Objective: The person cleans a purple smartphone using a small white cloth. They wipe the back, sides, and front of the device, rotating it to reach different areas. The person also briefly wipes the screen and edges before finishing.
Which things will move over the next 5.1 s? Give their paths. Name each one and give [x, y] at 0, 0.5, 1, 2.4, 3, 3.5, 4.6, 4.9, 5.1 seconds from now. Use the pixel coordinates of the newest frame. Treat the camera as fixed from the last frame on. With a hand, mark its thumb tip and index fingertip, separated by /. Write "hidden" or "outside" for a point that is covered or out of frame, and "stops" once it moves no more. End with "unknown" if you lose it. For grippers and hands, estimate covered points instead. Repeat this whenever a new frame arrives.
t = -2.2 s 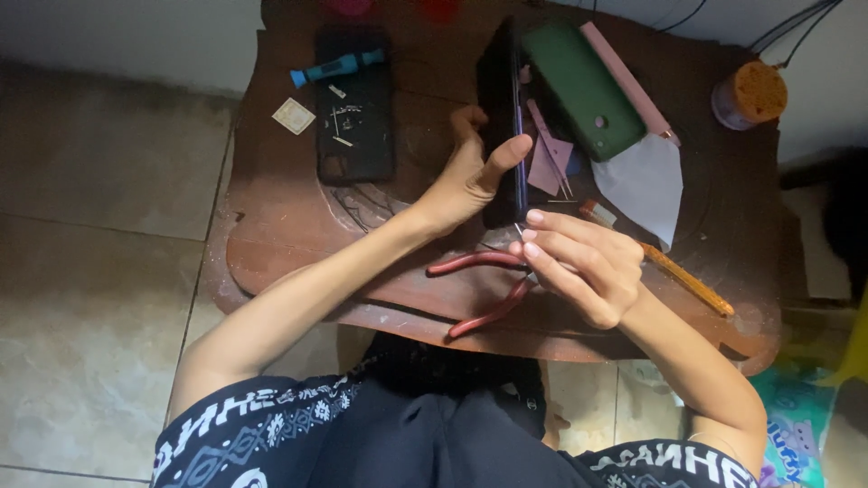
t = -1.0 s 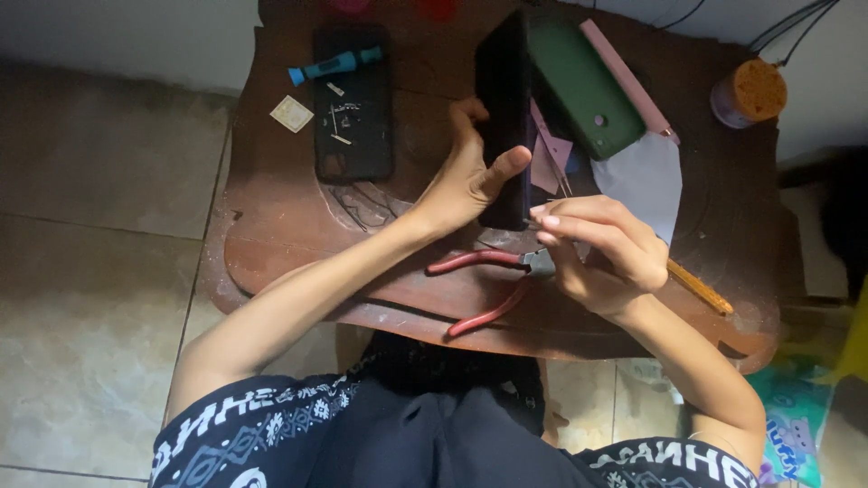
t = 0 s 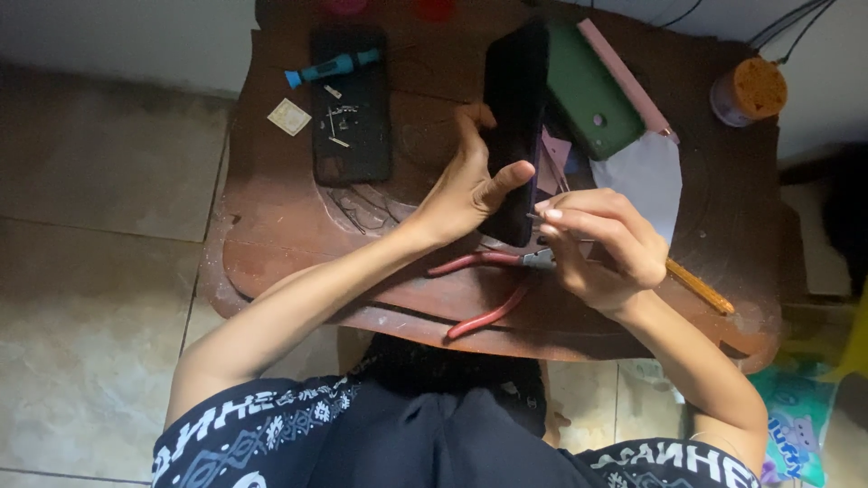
purple smartphone: [515, 130] [522, 136] [525, 140] [546, 155] [553, 164] [559, 169] [501, 126] [511, 122] [516, 135]
small thin metal pin: [533, 216] [545, 204] [539, 211] [561, 192] [582, 178] [604, 164] hidden hidden hidden
left hand: [533, 163]/[499, 125] [533, 173]/[501, 131] [536, 179]/[504, 132] [556, 211]/[516, 143] [553, 225]/[519, 152] [552, 236]/[523, 163] [512, 130]/[489, 111] [547, 148]/[485, 121] [560, 157]/[491, 134]
right hand: [542, 214]/[547, 218] [551, 206]/[558, 206] [543, 210]/[551, 210] [568, 192]/[579, 190] [589, 179]/[602, 175] [621, 168]/[631, 161] [551, 160]/[544, 155] [535, 192]/[558, 164] [542, 190]/[556, 178]

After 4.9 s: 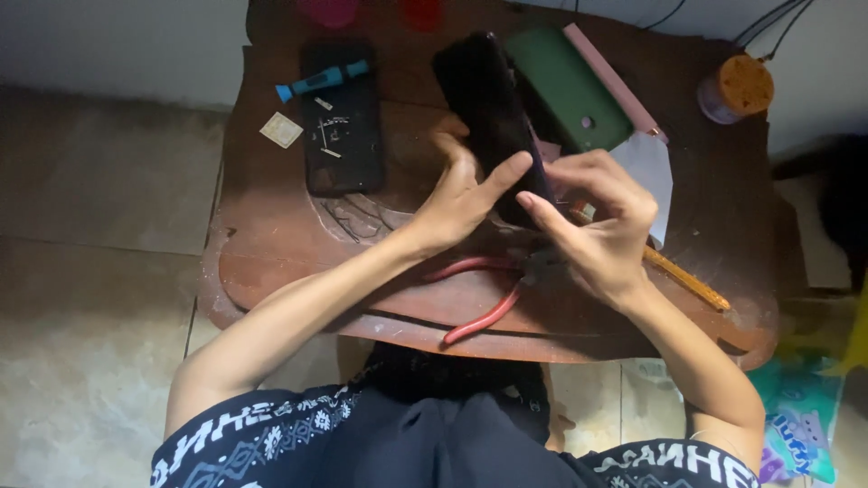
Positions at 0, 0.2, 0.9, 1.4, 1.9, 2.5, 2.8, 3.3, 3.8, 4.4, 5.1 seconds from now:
purple smartphone: [496, 127] [502, 140] [472, 162] [469, 163] [471, 161] [506, 148] [515, 147] [498, 89] [466, 124] [469, 167] [475, 157]
left hand: [532, 153]/[472, 127] [545, 161]/[479, 140] [503, 155]/[507, 142] [491, 152]/[497, 149] [464, 147]/[485, 140] [515, 165]/[506, 152] [515, 167]/[515, 149] [508, 129]/[491, 91] [493, 143]/[492, 115] [489, 202]/[495, 151] [483, 161]/[492, 164]
right hand: [522, 196]/[543, 168] [529, 194]/[542, 182] [513, 205]/[524, 198] [518, 205]/[522, 208] [528, 196]/[524, 212] [524, 208]/[520, 203] [543, 216]/[532, 215] [570, 155]/[572, 127] [521, 202]/[530, 190] [529, 203]/[541, 196] [545, 197]/[551, 191]

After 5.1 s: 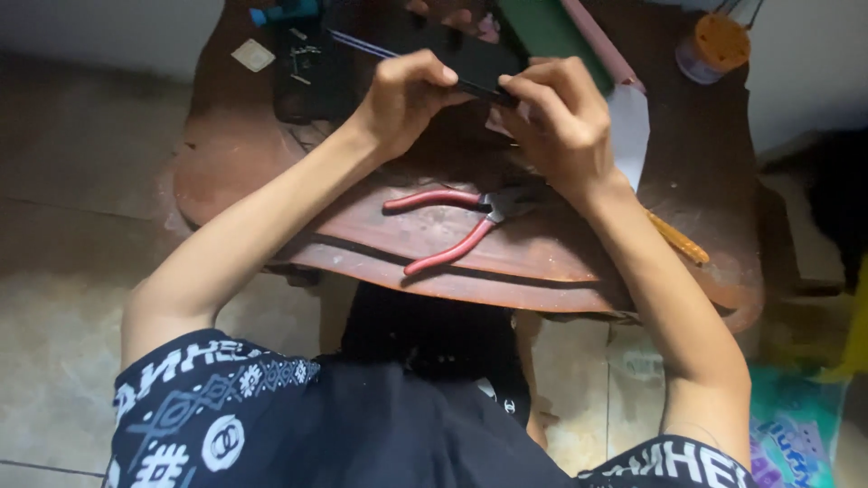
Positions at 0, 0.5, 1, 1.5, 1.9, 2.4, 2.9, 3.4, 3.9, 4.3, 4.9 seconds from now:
purple smartphone: [434, 57] [430, 47] [432, 46] [442, 62] [448, 69] [457, 75] [463, 59] [467, 60] [481, 51] [486, 62] [515, 27]
left hand: [447, 75]/[455, 78] [438, 76]/[438, 80] [448, 85]/[439, 79] [457, 118]/[466, 113] [463, 133]/[479, 135] [478, 148]/[494, 153] [468, 110]/[490, 97] [461, 113]/[474, 92] [418, 3]/outside [447, 71]/[445, 53] [475, 74]/[472, 20]
right hand: [503, 96]/[506, 83] [500, 97]/[508, 91] [506, 93]/[500, 100] [499, 99]/[495, 97] [500, 91]/[489, 99] [488, 103]/[481, 101] [501, 85]/[492, 77] [504, 73]/[485, 82] [498, 81]/[485, 94] [482, 89]/[476, 102] [528, 64]/[525, 49]

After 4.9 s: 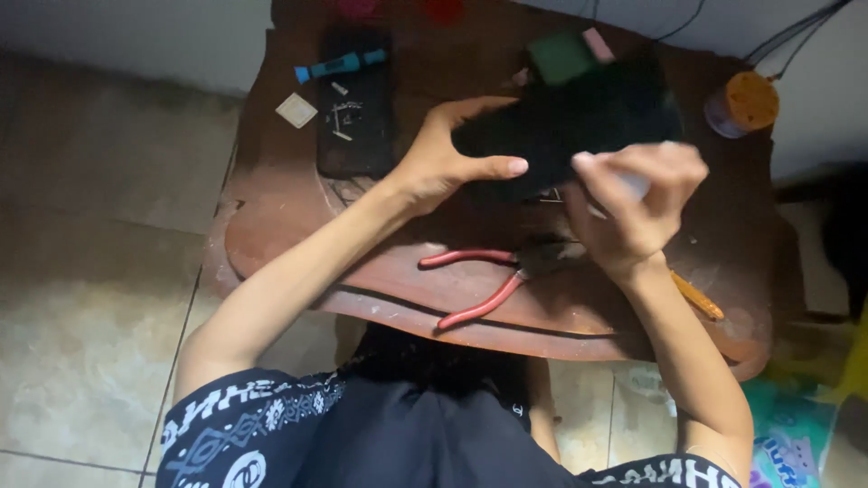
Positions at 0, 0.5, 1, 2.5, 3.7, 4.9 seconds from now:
purple smartphone: [567, 129] [565, 97] [500, 124] [519, 168] [531, 207] [526, 225]
left hand: [524, 167]/[522, 105] [529, 153]/[502, 122] [533, 181]/[518, 123] [531, 208]/[521, 183] [526, 209]/[541, 183] [517, 203]/[537, 198]
right hand: [578, 165]/[579, 163] [511, 193]/[542, 191] [517, 206]/[534, 200] [538, 193]/[560, 180] [568, 221]/[585, 227] [522, 238]/[525, 241]

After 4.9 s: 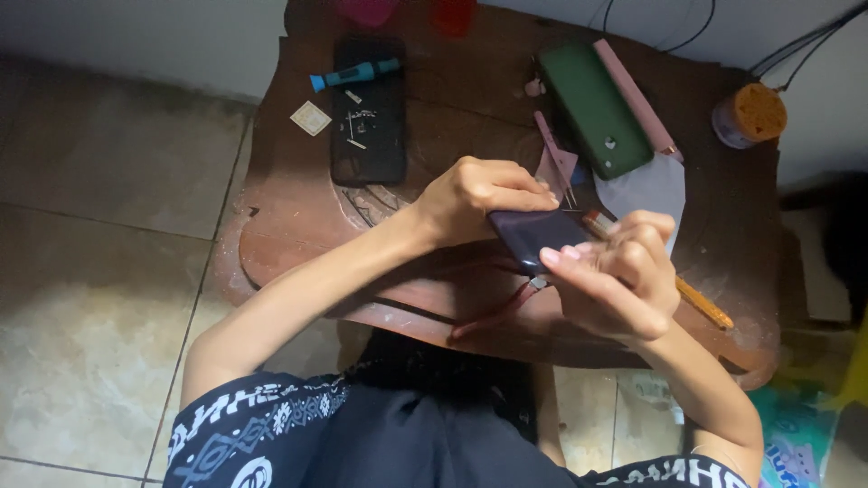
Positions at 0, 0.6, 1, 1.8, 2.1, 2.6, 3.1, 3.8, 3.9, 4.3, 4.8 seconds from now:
purple smartphone: [545, 239] [541, 224] [526, 194] [485, 177] [476, 179] [501, 165] [522, 172] [548, 199] [550, 207] [558, 211] [558, 216]
left hand: [534, 216]/[554, 211] [527, 173]/[549, 166] [511, 165]/[510, 144] [508, 185]/[512, 173] [527, 170]/[491, 175] [497, 157]/[477, 166] [493, 159]/[483, 165] [511, 174]/[493, 177] [546, 191]/[490, 180] [536, 183]/[486, 178] [520, 159]/[483, 172]
right hand: [544, 252]/[546, 255] [545, 280]/[529, 276] [573, 271]/[610, 252] [549, 214]/[558, 215] [545, 207]/[561, 198] [541, 206]/[554, 201] [533, 207]/[550, 205] [554, 219]/[570, 217] [555, 219]/[571, 225] [572, 230]/[586, 218] [582, 231]/[612, 224]

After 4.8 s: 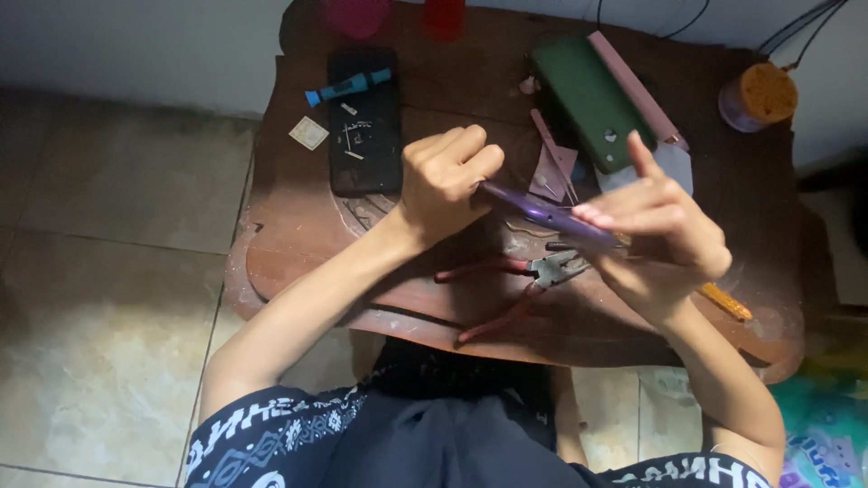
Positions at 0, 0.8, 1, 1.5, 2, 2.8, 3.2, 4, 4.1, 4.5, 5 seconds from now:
purple smartphone: [549, 217] [530, 180] [541, 163] [521, 174] [511, 188] [507, 192] [512, 209] [537, 169] [533, 170] [520, 158] [466, 125]
left hand: [509, 162]/[472, 177] [453, 159]/[466, 150] [452, 153]/[475, 108] [443, 148]/[442, 148] [455, 145]/[465, 170] [457, 152]/[467, 181] [478, 175]/[482, 201] [525, 153]/[527, 125] [525, 152]/[529, 126] [507, 122]/[499, 96] [487, 108]/[440, 76]
right hand: [575, 231]/[603, 223] [588, 205]/[600, 203] [602, 205]/[635, 208] [572, 193]/[602, 175] [542, 204]/[545, 194] [540, 204]/[535, 190] [529, 214]/[526, 202] [576, 185]/[577, 171] [565, 186]/[569, 171] [560, 169]/[564, 162] [494, 121]/[494, 107]

